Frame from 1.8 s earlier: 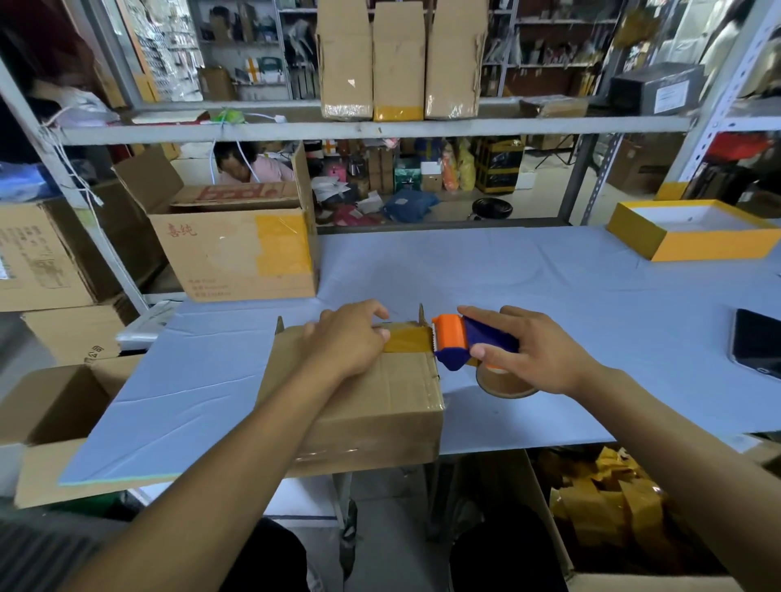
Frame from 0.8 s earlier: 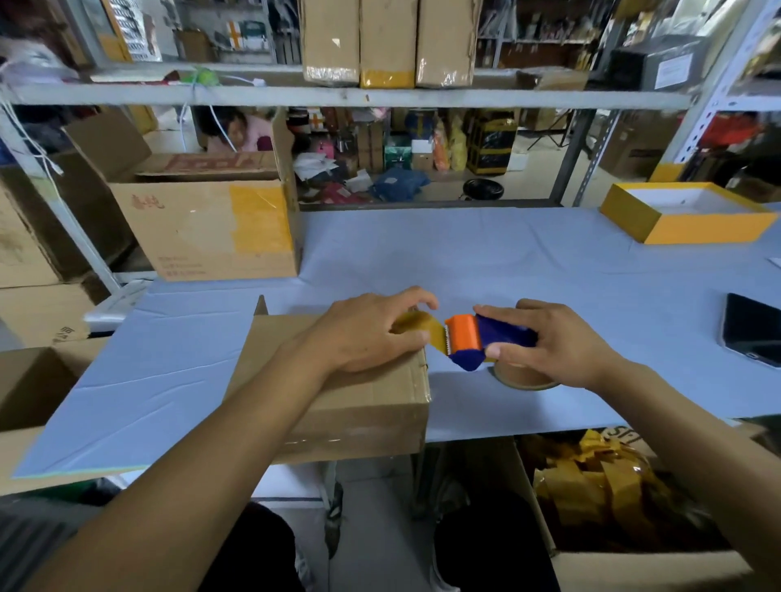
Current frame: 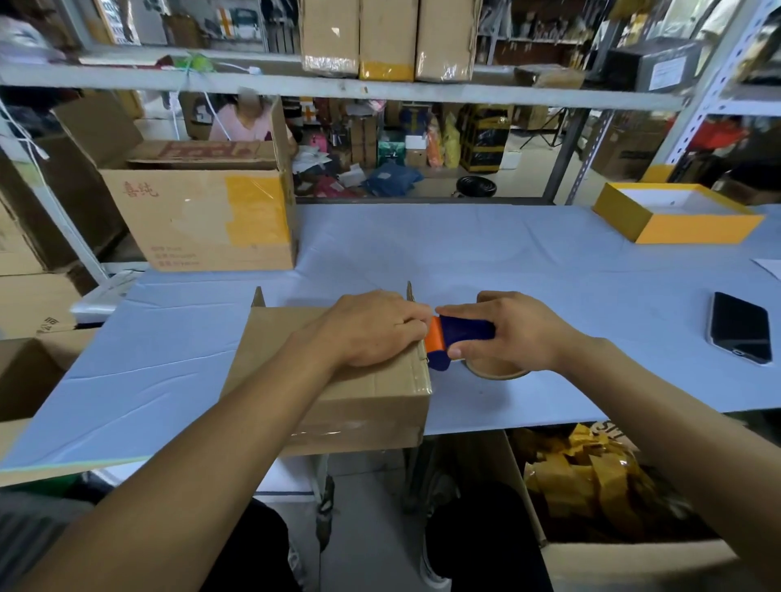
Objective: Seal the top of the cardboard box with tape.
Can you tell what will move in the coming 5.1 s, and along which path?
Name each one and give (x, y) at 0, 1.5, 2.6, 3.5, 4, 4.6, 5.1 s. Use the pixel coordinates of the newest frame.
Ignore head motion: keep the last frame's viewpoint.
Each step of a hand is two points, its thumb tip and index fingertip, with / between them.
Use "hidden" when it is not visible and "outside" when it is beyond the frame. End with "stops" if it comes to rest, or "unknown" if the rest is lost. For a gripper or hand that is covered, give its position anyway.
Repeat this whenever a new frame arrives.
blue and orange tape dispenser: (469, 338) (463, 332) (500, 309) (478, 323) (464, 340) (467, 348) (481, 355)
left hand: (421, 317)/(414, 336) (415, 311)/(404, 328) (411, 276)/(412, 291) (362, 302)/(341, 327) (336, 338)/(331, 344) (396, 349)/(419, 312) (392, 349)/(426, 305)
right hand: (448, 339)/(434, 301) (439, 343)/(427, 310) (498, 309)/(490, 265) (468, 339)/(456, 271) (453, 358)/(438, 293) (461, 348)/(444, 301) (476, 354)/(456, 307)

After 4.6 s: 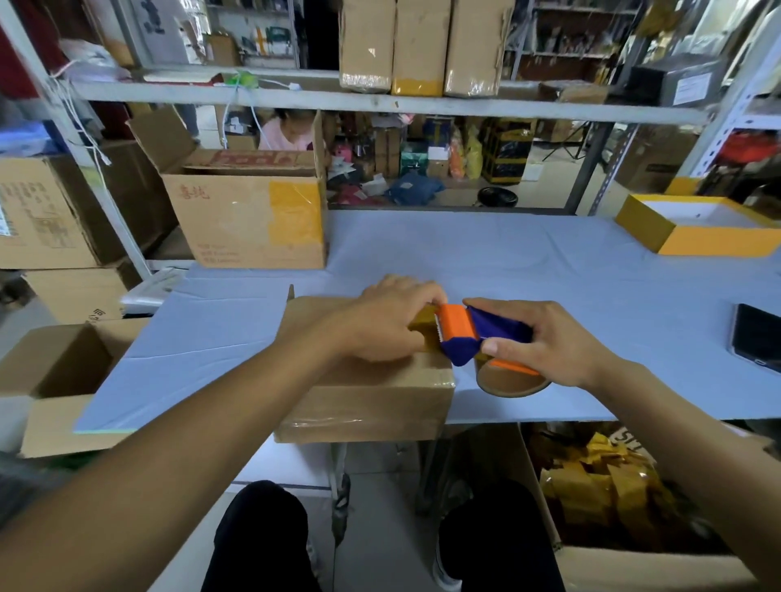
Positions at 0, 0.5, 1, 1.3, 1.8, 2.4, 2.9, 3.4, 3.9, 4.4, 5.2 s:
blue and orange tape dispenser: (489, 339) (502, 347) (493, 356) (494, 358) (489, 351) (491, 347) (486, 344) (544, 323) (485, 327) (487, 328) (493, 352)
left hand: (424, 339)/(445, 307) (419, 340)/(451, 301) (452, 360)/(449, 349) (457, 360)/(447, 356) (464, 359)/(453, 349) (463, 358)/(452, 351) (464, 358)/(447, 362) (458, 354)/(449, 350) (419, 308)/(422, 330) (422, 302)/(424, 314) (376, 348)/(368, 346)
right hand: (484, 339)/(469, 297) (498, 345)/(479, 303) (483, 358)/(463, 316) (478, 363)/(461, 320) (468, 359)/(454, 319) (464, 356)/(449, 321) (469, 372)/(455, 317) (534, 323)/(521, 283) (479, 335)/(469, 282) (478, 338)/(468, 284) (487, 359)/(474, 304)

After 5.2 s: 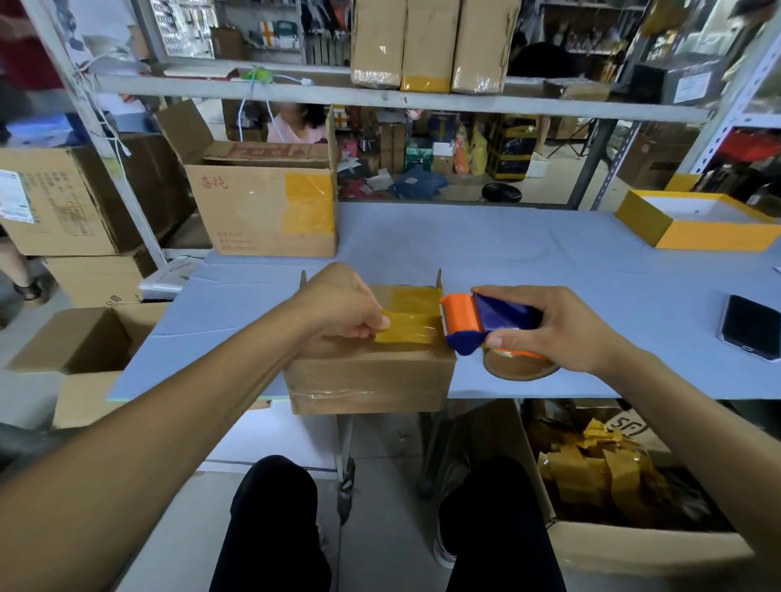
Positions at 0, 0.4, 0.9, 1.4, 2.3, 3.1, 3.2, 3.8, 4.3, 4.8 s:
small brown cardboard box: (371, 347) (372, 348) (376, 345) (373, 343) (370, 339) (367, 342) (367, 342) (363, 357) (351, 309) (347, 304)
blue and orange tape dispenser: (494, 327) (495, 333) (515, 342) (512, 345) (502, 345) (504, 335) (515, 321) (483, 315) (512, 329) (512, 329)
left hand: (387, 324)/(380, 322) (392, 328)/(376, 307) (433, 341)/(453, 309) (432, 339)/(464, 332) (464, 351)/(457, 346) (464, 350)/(449, 349) (465, 353)/(446, 352) (469, 362)/(449, 329) (361, 337)/(383, 305) (348, 325)/(353, 290)
right hand: (489, 334)/(477, 285) (487, 339)/(474, 293) (507, 343)/(489, 302) (507, 346)/(486, 309) (497, 352)/(478, 310) (496, 344)/(479, 302) (506, 327)/(498, 288) (479, 339)/(476, 292) (399, 311)/(388, 296) (348, 312)/(377, 307)

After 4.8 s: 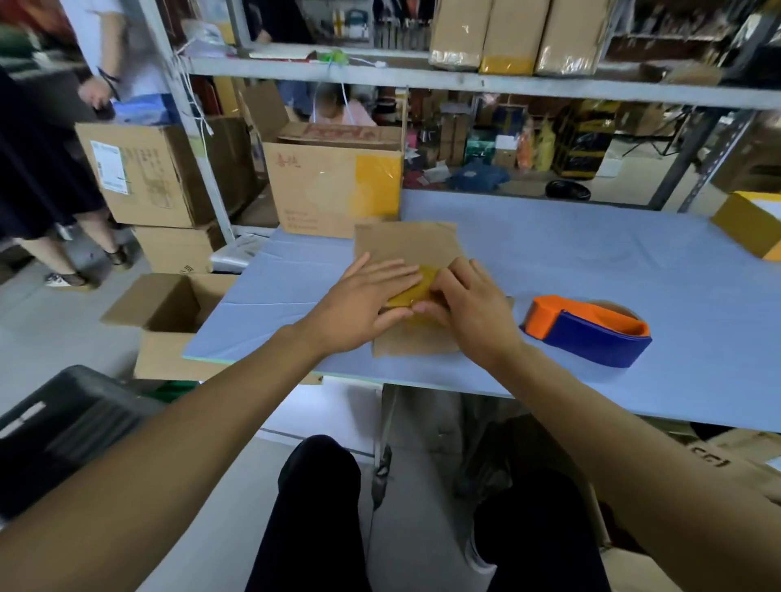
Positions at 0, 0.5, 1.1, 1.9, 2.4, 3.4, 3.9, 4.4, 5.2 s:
small brown cardboard box: (412, 288) (413, 285) (419, 286) (415, 284) (417, 286) (417, 278) (446, 252) (421, 317) (425, 318)
blue and orange tape dispenser: (588, 331) (588, 331) (588, 331) (588, 331) (588, 331) (588, 331) (588, 331) (588, 331) (573, 295)
left hand: (412, 310)/(418, 276) (414, 311)/(417, 271) (434, 301)/(415, 277) (438, 305)/(437, 303) (444, 289)/(445, 292) (385, 227)/(377, 211) (472, 269)/(436, 172) (506, 329)/(493, 280) (478, 266)/(467, 257)
right hand: (413, 296)/(442, 295) (417, 313)/(433, 291) (439, 305)/(444, 291) (444, 309)/(446, 297) (451, 307)/(448, 295) (459, 271)/(475, 259) (479, 215)/(488, 189) (490, 302)/(494, 279) (599, 289)/(566, 266)

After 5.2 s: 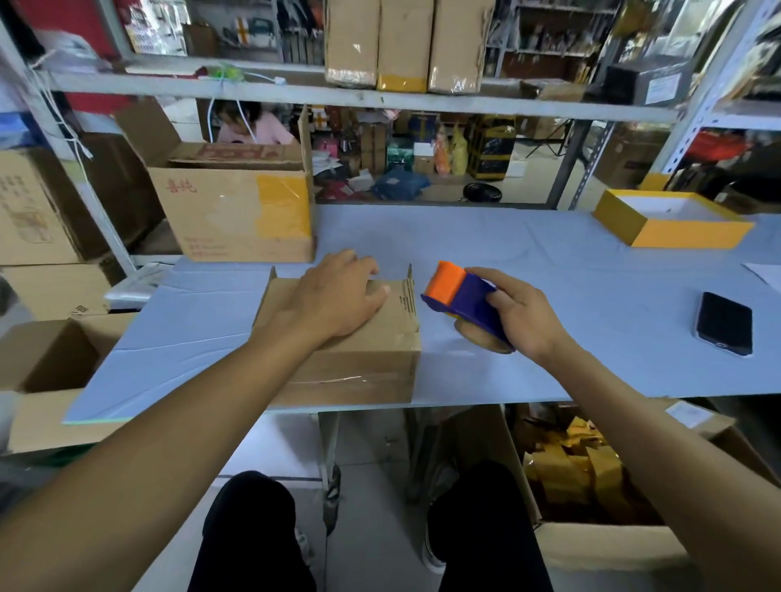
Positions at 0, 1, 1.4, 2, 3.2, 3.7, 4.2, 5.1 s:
blue and orange tape dispenser: (470, 304) (466, 287) (484, 282) (458, 293) (464, 314) (453, 310) (452, 304) (469, 305)
left hand: (386, 283)/(377, 274) (370, 267)/(367, 280) (359, 274)/(354, 292) (412, 274)/(414, 266) (429, 292)/(415, 303) (433, 301)/(422, 300) (429, 296)/(420, 295) (416, 292)/(413, 299)
right hand: (496, 294)/(466, 275) (462, 297)/(457, 259) (480, 288)/(472, 258) (457, 298)/(446, 271) (466, 322)/(453, 289) (438, 324)/(427, 295) (436, 318)/(425, 293) (453, 315)/(448, 283)

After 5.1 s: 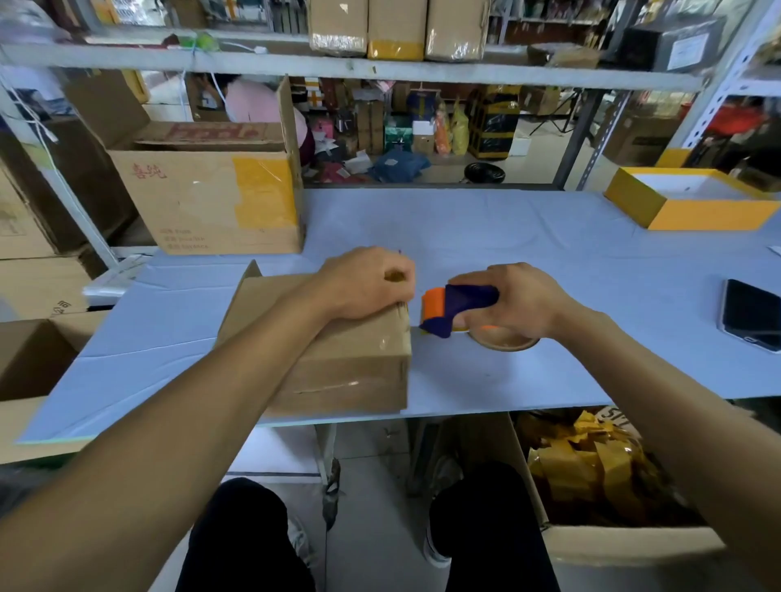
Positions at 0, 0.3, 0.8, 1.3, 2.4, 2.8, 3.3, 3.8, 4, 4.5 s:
blue and orange tape dispenser: (473, 309) (494, 289) (463, 289) (479, 300) (449, 313) (456, 327) (461, 332) (461, 324) (467, 330) (493, 310)
left hand: (411, 290)/(408, 297) (419, 291)/(399, 309) (394, 281)/(387, 301) (355, 290)/(339, 300) (418, 334)/(408, 278) (416, 331)/(419, 299) (412, 332)/(410, 326) (414, 332)/(410, 320) (415, 332)/(409, 320) (414, 329)/(405, 327)
right hand: (455, 314)/(448, 276) (486, 292)/(480, 254) (457, 295)/(449, 249) (475, 306)/(463, 260) (448, 313)/(440, 273) (455, 327)/(442, 287) (456, 334)/(440, 292) (438, 325)/(419, 288) (435, 324)/(420, 299) (481, 311)/(472, 273)

